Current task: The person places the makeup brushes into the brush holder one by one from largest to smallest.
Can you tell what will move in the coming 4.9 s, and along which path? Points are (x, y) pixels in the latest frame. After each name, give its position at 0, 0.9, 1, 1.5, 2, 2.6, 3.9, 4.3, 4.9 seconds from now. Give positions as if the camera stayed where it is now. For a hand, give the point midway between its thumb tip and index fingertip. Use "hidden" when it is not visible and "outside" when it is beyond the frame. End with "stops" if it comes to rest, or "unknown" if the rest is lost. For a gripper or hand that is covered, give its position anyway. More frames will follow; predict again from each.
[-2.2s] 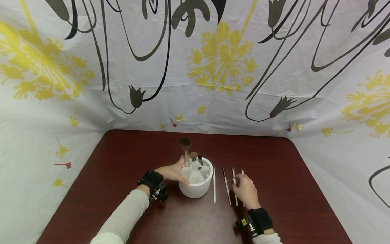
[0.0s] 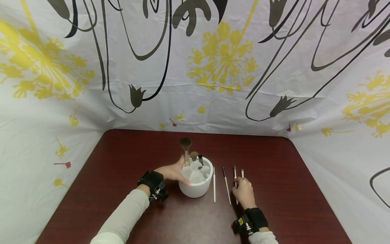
white angled makeup brush: (236, 184) (235, 176) (235, 175) (236, 173) (235, 171) (234, 168) (227, 159) (223, 159) (220, 157)
right hand: (237, 185) (237, 178) (238, 177) (238, 175) (238, 171) (237, 170) (230, 160) (225, 158) (221, 158)

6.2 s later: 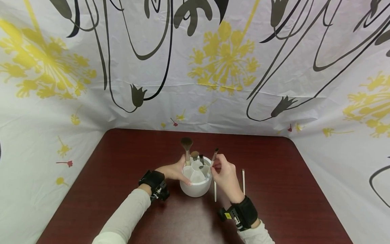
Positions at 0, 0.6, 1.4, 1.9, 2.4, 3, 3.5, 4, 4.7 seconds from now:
white angled makeup brush: (212, 163) (209, 166) (206, 170) (206, 170) (206, 168) (210, 167) (210, 164) stops
slim dark-tipped makeup brush: (230, 189) (230, 189) (230, 189) (230, 189) (230, 189) (230, 189) (230, 189) (230, 182) (228, 181)
right hand: (214, 164) (212, 168) (213, 169) (225, 170) (240, 174) (235, 182) (230, 183) stops

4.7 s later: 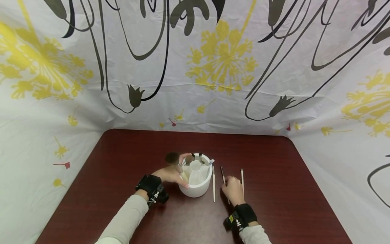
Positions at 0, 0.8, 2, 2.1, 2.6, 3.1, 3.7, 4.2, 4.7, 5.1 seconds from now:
slim dark-tipped makeup brush: (225, 183) (226, 181) (228, 173) (228, 171) (228, 169) (226, 168) (224, 165) (221, 163) (218, 162) (214, 162)
right hand: (227, 184) (228, 180) (229, 171) (230, 170) (229, 169) (228, 168) (226, 166) (224, 165) (221, 164) (217, 164)

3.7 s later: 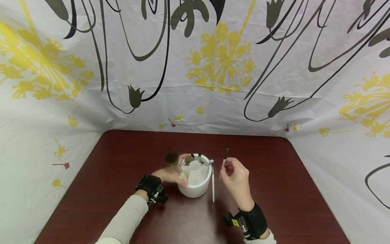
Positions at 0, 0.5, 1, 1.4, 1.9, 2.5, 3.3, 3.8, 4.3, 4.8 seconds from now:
slim dark-tipped makeup brush: (224, 164) (221, 162) (218, 162) (214, 162) (210, 164) (208, 167) (205, 170) (205, 170) (202, 172) (202, 172)
right hand: (226, 165) (224, 164) (220, 163) (217, 164) (211, 167) (210, 168) (208, 172) (207, 173) (206, 173) (210, 172)

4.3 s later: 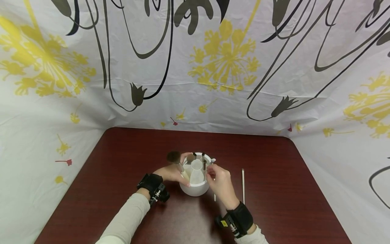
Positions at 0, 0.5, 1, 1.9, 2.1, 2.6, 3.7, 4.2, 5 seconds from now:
right hand: (209, 172) (212, 171) (227, 169) (244, 177) (244, 180) (245, 184) (247, 188) (247, 189) (247, 185)

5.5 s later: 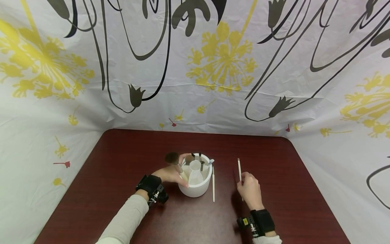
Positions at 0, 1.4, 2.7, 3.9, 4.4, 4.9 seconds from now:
white short-bristled makeup brush: (241, 178) (225, 167) (212, 160) (207, 169) stops
right hand: (243, 180) (228, 170) (215, 162) (209, 169) (212, 169) (215, 171)

